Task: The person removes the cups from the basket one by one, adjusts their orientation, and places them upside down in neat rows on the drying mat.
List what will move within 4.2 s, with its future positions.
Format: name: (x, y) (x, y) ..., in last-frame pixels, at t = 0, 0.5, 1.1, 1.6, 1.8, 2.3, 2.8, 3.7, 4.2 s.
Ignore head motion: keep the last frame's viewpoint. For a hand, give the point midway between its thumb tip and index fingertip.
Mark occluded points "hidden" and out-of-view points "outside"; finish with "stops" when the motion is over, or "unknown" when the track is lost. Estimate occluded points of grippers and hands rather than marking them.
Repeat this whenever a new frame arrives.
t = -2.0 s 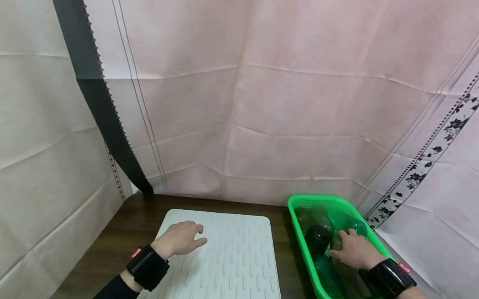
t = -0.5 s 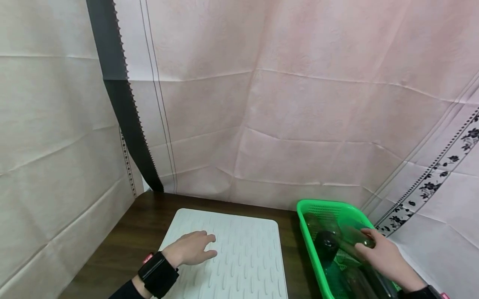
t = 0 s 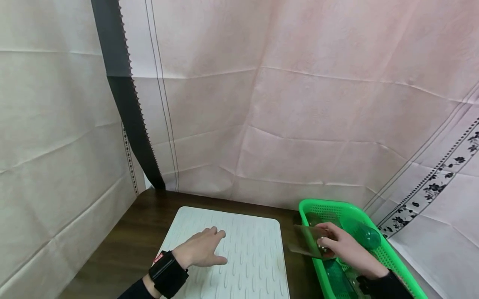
amber translucent cup: (308, 241) (265, 249) (252, 251) (251, 254) (250, 254) (231, 238) (206, 215) (191, 211) (191, 212)
left hand: (225, 250) (234, 250) (244, 254) (247, 256) (245, 257) (227, 241) (205, 218) (188, 212) (186, 209)
right hand: (315, 233) (273, 239) (256, 241) (253, 242) (252, 242) (266, 240) (277, 235) (318, 220) (324, 232)

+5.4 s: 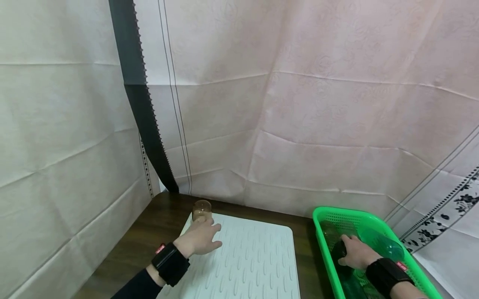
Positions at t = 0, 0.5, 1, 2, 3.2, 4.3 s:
dark gray translucent cup: (342, 257) (347, 250) (349, 233) (294, 245) (272, 246) (249, 226)
left hand: (219, 237) (220, 246) (224, 247) (247, 241) (264, 249) (248, 226)
right hand: (336, 252) (345, 240) (350, 224) (298, 238) (273, 241) (281, 261)

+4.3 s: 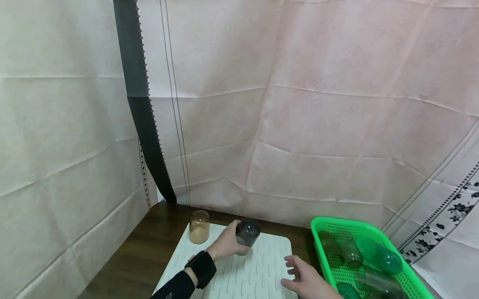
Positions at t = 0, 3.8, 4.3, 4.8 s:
teal translucent cup: (348, 292) (347, 286) (348, 269) (312, 260)
left hand: (245, 236) (218, 273) (225, 274) (239, 269)
right hand: (279, 271) (342, 279) (339, 257) (310, 245)

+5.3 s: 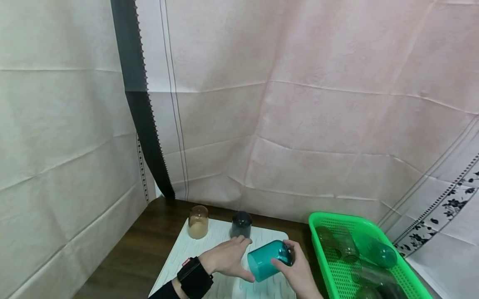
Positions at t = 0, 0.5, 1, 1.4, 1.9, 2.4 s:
teal translucent cup: (269, 260) (262, 260) (261, 256) (260, 255) (271, 245) hidden
left hand: (253, 260) (253, 262) (251, 258) (251, 256) (226, 255) unknown
right hand: (277, 247) (272, 251) (268, 245) (264, 245) (270, 238) unknown

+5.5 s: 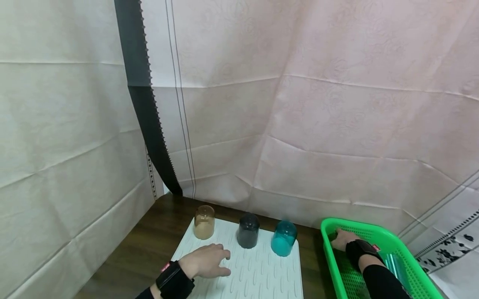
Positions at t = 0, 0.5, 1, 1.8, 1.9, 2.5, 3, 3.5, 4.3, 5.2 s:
amber translucent cup: hidden (342, 254) (356, 254) (320, 257) (310, 257) (269, 265) (262, 262) (261, 262) (214, 252) (193, 246)
left hand: (228, 268) (228, 269) (232, 272) (236, 271) (237, 268) (254, 266) (254, 266) (254, 264) (213, 253) (193, 245)

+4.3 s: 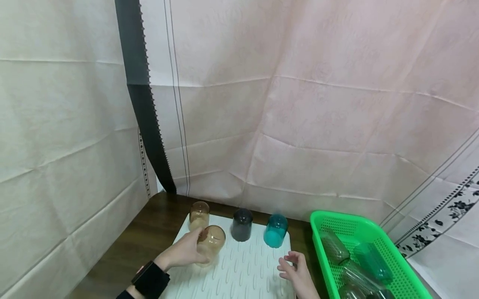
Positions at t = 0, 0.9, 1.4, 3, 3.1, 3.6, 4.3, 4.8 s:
amber translucent cup: (210, 244) (189, 241) stops
pale pink translucent cup: (352, 292) (352, 292) (352, 292) hidden hidden hidden (351, 278) (331, 252)
left hand: (209, 246) (189, 240) (189, 237) (229, 263) (229, 263) (228, 265) (228, 265) (232, 264)
right hand: (283, 254) (279, 261) (274, 265) unknown

